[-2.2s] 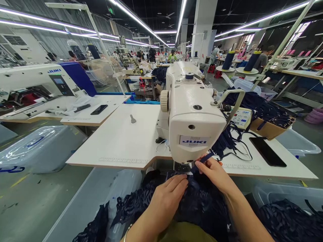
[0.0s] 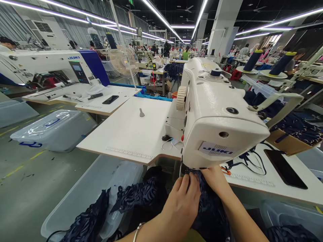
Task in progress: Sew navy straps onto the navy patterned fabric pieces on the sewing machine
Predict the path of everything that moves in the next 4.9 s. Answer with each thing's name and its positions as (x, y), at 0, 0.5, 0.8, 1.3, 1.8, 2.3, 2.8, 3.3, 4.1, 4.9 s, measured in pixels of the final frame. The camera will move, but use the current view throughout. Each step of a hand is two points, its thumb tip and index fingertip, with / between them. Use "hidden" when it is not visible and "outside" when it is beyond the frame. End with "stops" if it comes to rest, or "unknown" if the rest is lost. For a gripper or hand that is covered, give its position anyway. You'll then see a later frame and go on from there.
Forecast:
navy patterned fabric piece: (208, 210) (210, 213) (211, 212) (208, 213) (209, 214) (210, 214) (208, 210) (194, 194) (182, 208) (198, 221)
navy strap: hidden hidden hidden hidden hidden hidden hidden hidden (203, 182) (194, 195)
left hand: (197, 191)/(198, 177) (198, 189)/(198, 176) (200, 188)/(198, 176) (200, 189)/(194, 174) (199, 190)/(198, 177) (201, 188)/(198, 174) (201, 188)/(197, 174) (181, 182)/(177, 178) (132, 170)/(128, 168) (189, 197)/(192, 202)
right hand: (198, 163)/(191, 158) (197, 160)/(189, 155) (195, 159)/(189, 154) (196, 161)/(189, 157) (198, 162)/(191, 154) (198, 159)/(191, 150) (197, 159)/(190, 153) (196, 160)/(190, 155) (303, 179)/(308, 182) (199, 199)/(195, 198)

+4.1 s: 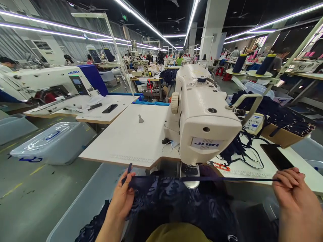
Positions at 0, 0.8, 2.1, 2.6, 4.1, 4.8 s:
navy patterned fabric piece: (184, 205) (200, 214) (204, 214) (199, 209) (197, 209) (200, 205)
navy strap: (202, 179) (194, 191) (199, 194) (201, 189) (200, 178) (199, 172)
left hand: (135, 174)/(131, 172) (190, 193)/(193, 198) (196, 202)/(193, 199) (195, 193)/(192, 194) (194, 192)/(187, 191) (190, 194)/(200, 187)
right hand: (292, 167)/(296, 169) (199, 194)/(195, 193) (203, 191)/(200, 186) (207, 205)/(200, 197) (197, 185)/(197, 187) (195, 174)/(197, 172)

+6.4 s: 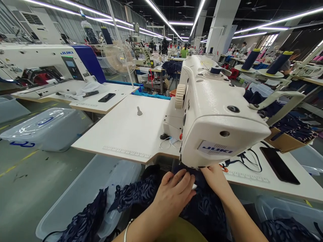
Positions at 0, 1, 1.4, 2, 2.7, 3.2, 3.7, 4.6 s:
navy patterned fabric piece: (206, 207) (206, 209) (207, 207) (207, 206) (206, 200) (206, 205) (195, 213) (202, 215)
left hand: (193, 190)/(195, 178) (189, 191)/(197, 183) (192, 189)/(194, 174) (192, 188)/(194, 173) (190, 184)/(193, 172) (200, 193)/(197, 174) (189, 188)/(189, 189) (175, 217)/(181, 227)
right hand: (198, 161)/(195, 163) (199, 168)/(199, 171) (196, 161)/(194, 164) (197, 161)/(190, 156) (200, 159)/(196, 162) (200, 172)/(197, 175) (197, 198)/(195, 198) (214, 190)/(209, 197)

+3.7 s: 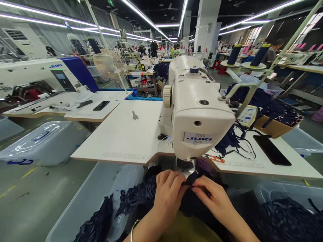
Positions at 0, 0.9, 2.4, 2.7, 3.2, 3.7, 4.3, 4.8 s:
navy patterned fabric piece: (193, 202) (199, 203) (202, 202) (199, 206) (192, 195) (197, 192) (199, 194) (199, 194)
left hand: (185, 180)/(185, 181) (173, 207)/(179, 215) (191, 205)/(191, 206) (200, 217)/(191, 190) (181, 178)/(190, 172) (182, 176)/(189, 168) (182, 175)/(187, 165) (181, 174)/(186, 165)
right hand: (194, 189)/(193, 189) (209, 180)/(206, 186) (196, 177)/(193, 187) (191, 192)/(189, 201) (189, 168)/(192, 171) (193, 158)/(194, 159) (193, 155)/(191, 157) (193, 156)/(190, 158)

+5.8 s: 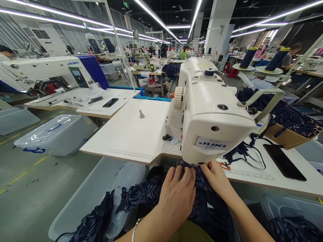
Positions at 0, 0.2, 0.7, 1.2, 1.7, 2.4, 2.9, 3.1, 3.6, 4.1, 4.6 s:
navy patterned fabric piece: (206, 202) (203, 201) (204, 200) (204, 201) (202, 194) (213, 199) (209, 204) (211, 204) (216, 208) (210, 204) (209, 202)
navy strap: hidden hidden hidden hidden hidden hidden hidden hidden hidden (243, 154) (236, 156)
left hand: (194, 185)/(194, 170) (189, 184)/(196, 174) (192, 185)/(193, 171) (191, 185)/(194, 172) (190, 185)/(190, 170) (221, 239)/(208, 179) (195, 175)/(195, 173) (193, 175)/(195, 168) (199, 182)/(200, 175) (195, 182)/(203, 180) (194, 182)/(202, 180)
right hand: (200, 160)/(200, 163) (199, 164)/(201, 167) (200, 162)/(200, 164) (200, 162)/(200, 165) (205, 162)/(205, 164) (222, 186)/(218, 186) (240, 140)/(237, 140) (233, 138)/(235, 137) (241, 152)/(238, 149) (244, 150)/(240, 147) (239, 152)/(237, 154)

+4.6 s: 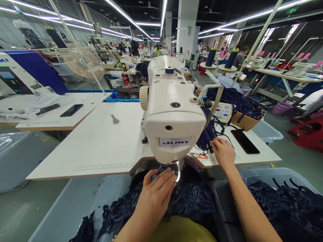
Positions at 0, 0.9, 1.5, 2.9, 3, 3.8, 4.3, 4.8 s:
navy patterned fabric piece: (188, 198) (186, 198) (179, 200) (181, 197) (183, 198) (183, 197) (183, 196) (187, 198)
navy strap: (210, 147) (206, 149) (183, 161) (181, 163) (181, 164) (179, 165) (179, 165) hidden
left hand: (172, 183)/(180, 178) (173, 184)/(180, 179) (170, 184)/(177, 179) (172, 185)/(179, 179) (173, 184)/(179, 178) (173, 185)/(177, 176) (173, 185)/(178, 177) (176, 183)/(176, 172)
right hand: (213, 142)/(212, 144) (209, 144)/(206, 149) (178, 163)/(179, 163) (178, 162)/(178, 161) (177, 162)/(178, 161) (178, 162)/(178, 161) (177, 161)/(178, 161) (175, 155)/(171, 157)

